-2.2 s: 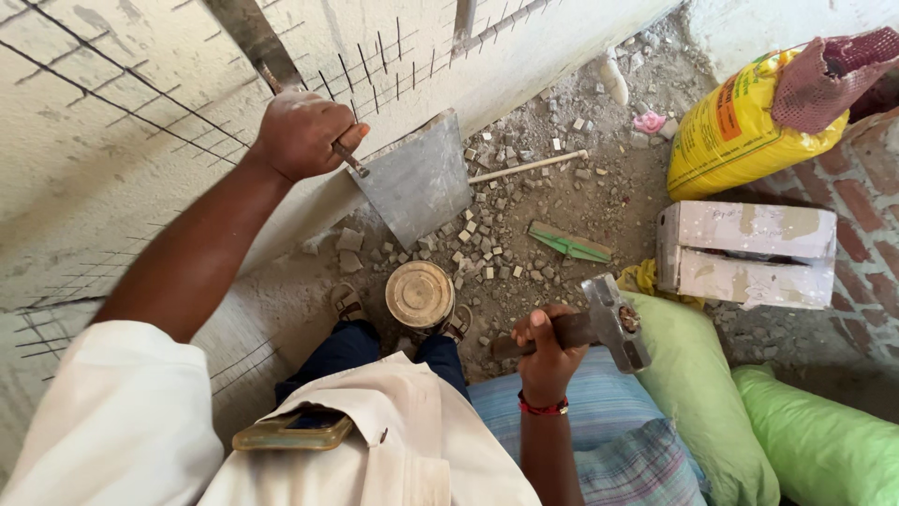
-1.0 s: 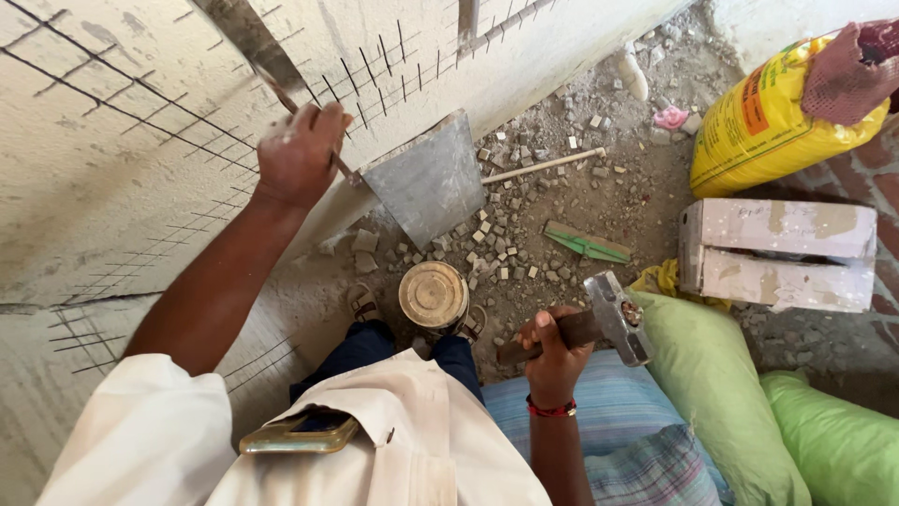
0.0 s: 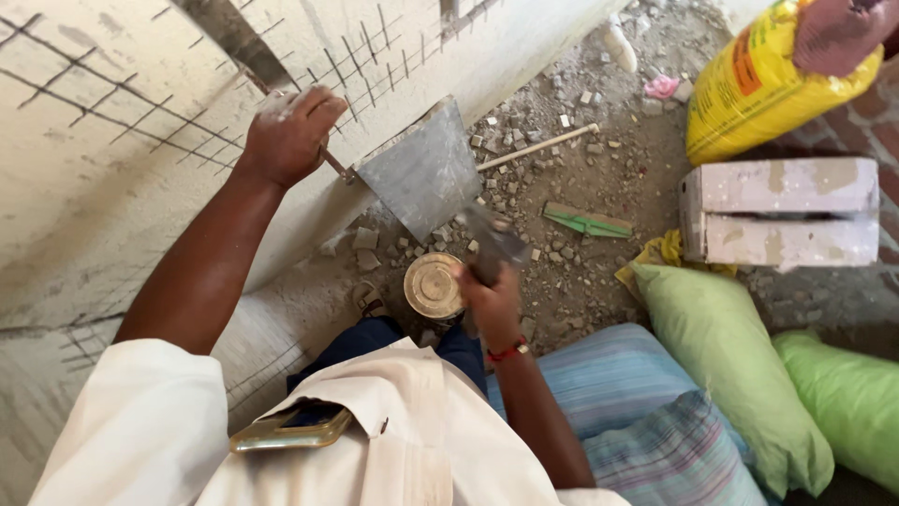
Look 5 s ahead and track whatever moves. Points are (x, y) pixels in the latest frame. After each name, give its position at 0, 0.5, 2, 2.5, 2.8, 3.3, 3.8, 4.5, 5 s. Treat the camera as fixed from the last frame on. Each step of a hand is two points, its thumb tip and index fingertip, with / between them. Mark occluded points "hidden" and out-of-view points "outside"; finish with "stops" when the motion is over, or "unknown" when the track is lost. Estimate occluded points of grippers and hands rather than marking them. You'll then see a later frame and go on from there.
short wooden-handled sledge hammer: (492, 250) (484, 286) (517, 284) (540, 288) (535, 280) (382, 227) (498, 273) (487, 293) (543, 300)
thin steel chisel: (299, 128) (304, 124) (328, 140) (322, 126) (323, 123) (323, 132) (326, 141) (330, 175) (319, 102)
left hand: (324, 119)/(342, 104) (335, 122)/(348, 105) (358, 135)/(368, 124) (354, 122)/(355, 115) (354, 110)/(357, 101) (359, 96)/(365, 86) (355, 132)/(358, 134) (363, 187)/(356, 170) (358, 84)/(353, 85)
right hand: (454, 269)/(464, 274) (399, 252)/(408, 249) (478, 282)/(480, 293) (500, 285)/(501, 302) (504, 285)/(508, 293) (356, 234)/(365, 221) (425, 249)/(414, 255) (446, 284)/(451, 283) (499, 291)/(501, 297)

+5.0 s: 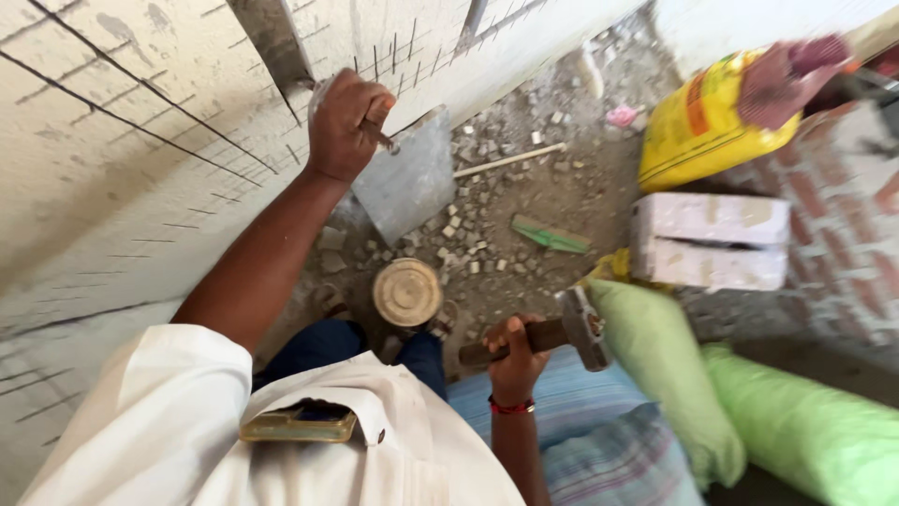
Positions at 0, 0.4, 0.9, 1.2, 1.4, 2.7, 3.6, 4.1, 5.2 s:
short wooden-handled sledge hammer: (556, 333) (491, 230) (448, 152) (440, 141) (440, 140) (420, 154) (468, 215) (431, 221) (562, 349)
thin steel chisel: (348, 114) (353, 125) (353, 116) (346, 117) (350, 119) (352, 125) (359, 135) (361, 142) (355, 146)
left hand: (395, 100)/(388, 100) (404, 128)/(383, 127) (402, 110)/(387, 106) (393, 106)/(376, 99) (382, 125)/(364, 117) (384, 132)/(383, 111) (413, 124)/(388, 130) (414, 135)/(390, 139) (398, 128)/(381, 135)
right hand: (513, 322)/(513, 327) (454, 237)/(462, 233) (402, 168)/(414, 161) (399, 161)/(412, 158) (398, 166)/(412, 158) (391, 184)/(409, 181) (438, 245)/(451, 244) (429, 253)/(435, 256) (460, 257)/(457, 251)

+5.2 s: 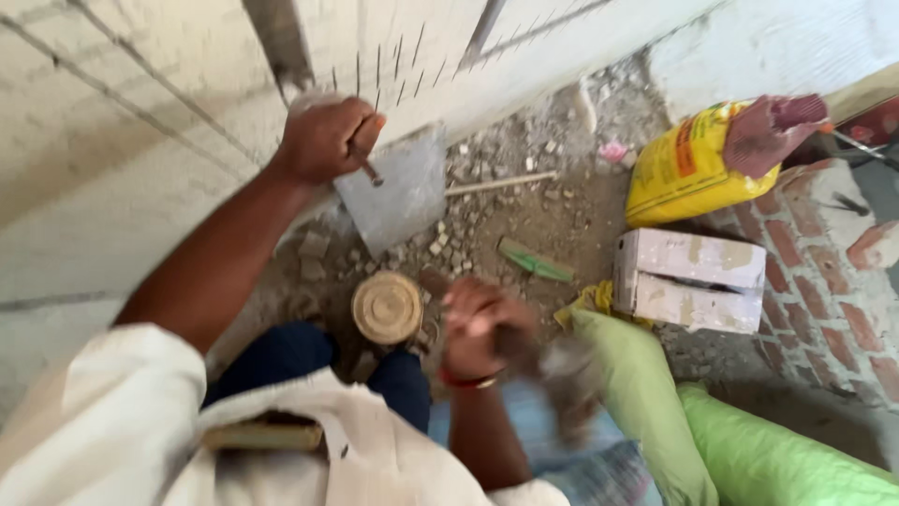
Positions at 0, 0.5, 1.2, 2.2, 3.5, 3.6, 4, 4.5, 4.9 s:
short wooden-handled sledge hammer: (537, 363) (471, 340) (495, 296) (383, 230) (493, 317) (504, 321) (535, 341) (510, 297) (468, 260)
thin steel chisel: (340, 135) (338, 131) (329, 147) (311, 148) (318, 139) (321, 140) (310, 139) (307, 140) (333, 202)
left hand: (386, 121)/(368, 128) (381, 117)/(362, 123) (375, 133)/(360, 135) (342, 125)/(335, 132) (359, 125)/(346, 132) (360, 125)/(350, 132) (348, 116)/(334, 123) (348, 108)/(337, 114) (380, 179)/(363, 182)
right hand: (438, 259)/(436, 252) (407, 278)/(415, 269) (422, 266)/(429, 267) (375, 249)/(385, 233) (449, 306)/(460, 309) (455, 303)/(467, 307) (453, 302)/(464, 303) (440, 259)/(438, 256) (435, 268)/(437, 270)

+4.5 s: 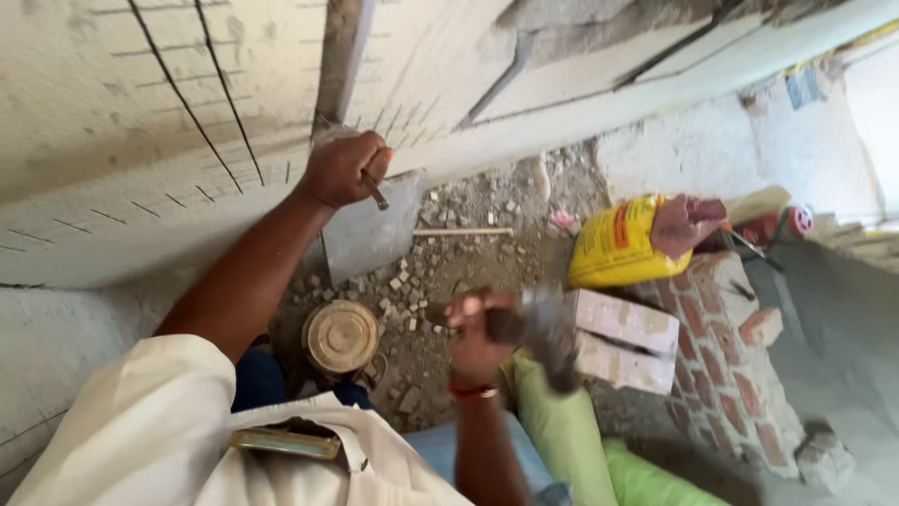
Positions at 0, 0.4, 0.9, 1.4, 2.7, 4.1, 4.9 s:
short wooden-handled sledge hammer: (520, 329) (472, 294) (492, 372) (522, 386) (419, 332) (562, 340) (529, 334)
thin steel chisel: (358, 167) (365, 225) (368, 179) (340, 209) hidden (291, 123) hidden
left hand: (402, 147)/(389, 150) (413, 211)/(394, 211) (412, 184)/(390, 189) (380, 219)/(367, 216) (402, 357)/(402, 351) (317, 125)/(318, 124) (330, 162)/(344, 157)
right hand: (461, 289)/(458, 286) (440, 298)/(441, 300) (463, 370)/(467, 385) (494, 381)/(497, 393) (407, 350)/(418, 331) (536, 349)/(540, 349) (503, 350)/(507, 353)

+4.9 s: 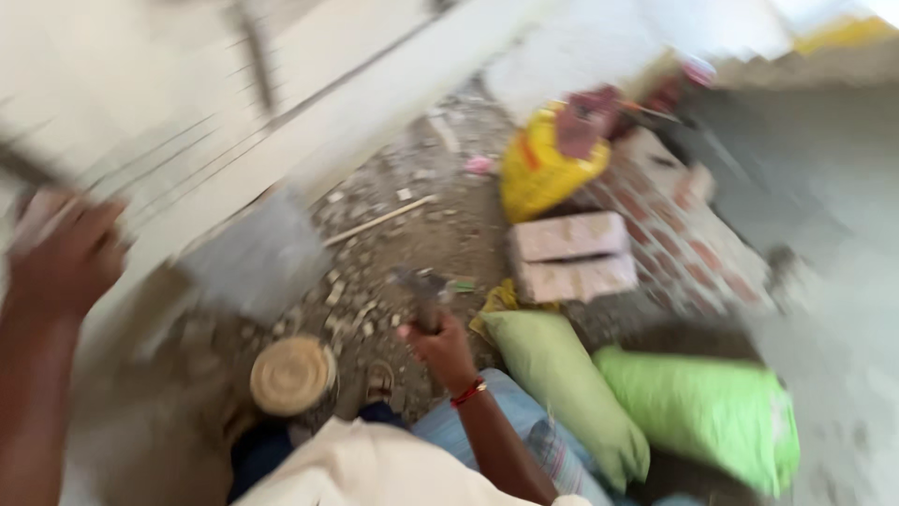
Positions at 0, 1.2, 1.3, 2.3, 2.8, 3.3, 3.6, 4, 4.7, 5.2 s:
short wooden-handled sledge hammer: (426, 302) (154, 245) (158, 246) (165, 230) (161, 240) (183, 251) (293, 256) (295, 262) (368, 352) (254, 283)
left hand: (102, 224)/(116, 212) (167, 270)/(170, 270) (171, 272)/(173, 272) unknown
right hand: (404, 330)/(411, 330) (129, 282)/(162, 264) (134, 277)/(168, 265) (143, 227)/(149, 203) (116, 244)/(146, 217) (165, 272)/(187, 254) (272, 287)/(283, 293) (281, 299)/(289, 287) (284, 317)/(295, 310) (254, 308)/(265, 298)

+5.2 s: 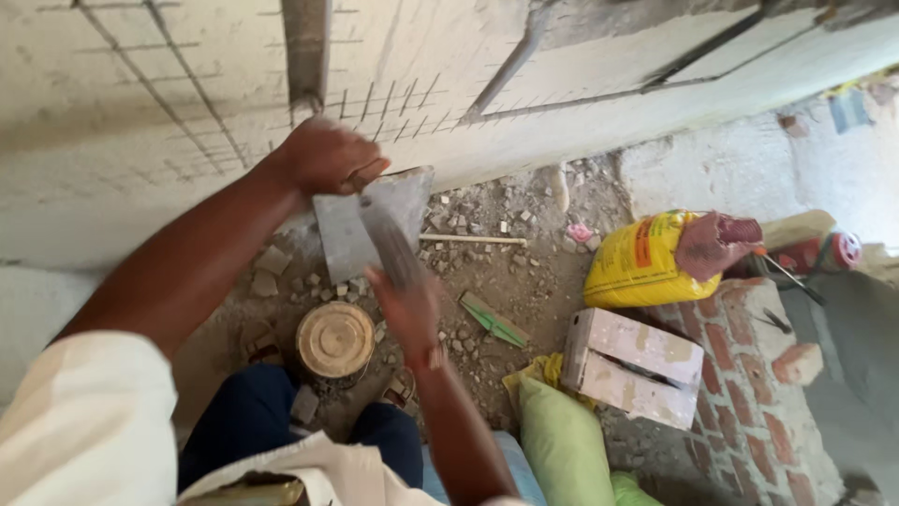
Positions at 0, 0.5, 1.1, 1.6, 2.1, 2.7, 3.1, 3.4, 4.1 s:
short wooden-handled sledge hammer: (395, 256) (494, 309) (394, 254) (472, 284) (526, 365) (414, 241) (432, 245) (569, 354) (548, 250)
thin steel chisel: (341, 155) (345, 157) (353, 170) (342, 159) (352, 156) (364, 158) (369, 152) (381, 154) (413, 154)
left hand: (392, 168)/(366, 170) (393, 168)/(365, 172) (401, 181)/(389, 180) (391, 178)/(367, 180) (396, 164)/(381, 162) (407, 173)/(393, 170) (412, 165)/(396, 164) (419, 165)/(413, 162) (454, 164)/(443, 159)
right hand: (385, 278)/(395, 273) (446, 296)/(450, 305) (393, 277)/(402, 266) (425, 279)/(427, 282) (443, 302)/(447, 307) (409, 267)/(424, 255) (424, 272)/(430, 268) (474, 297)/(481, 295) (495, 259)/(498, 253)

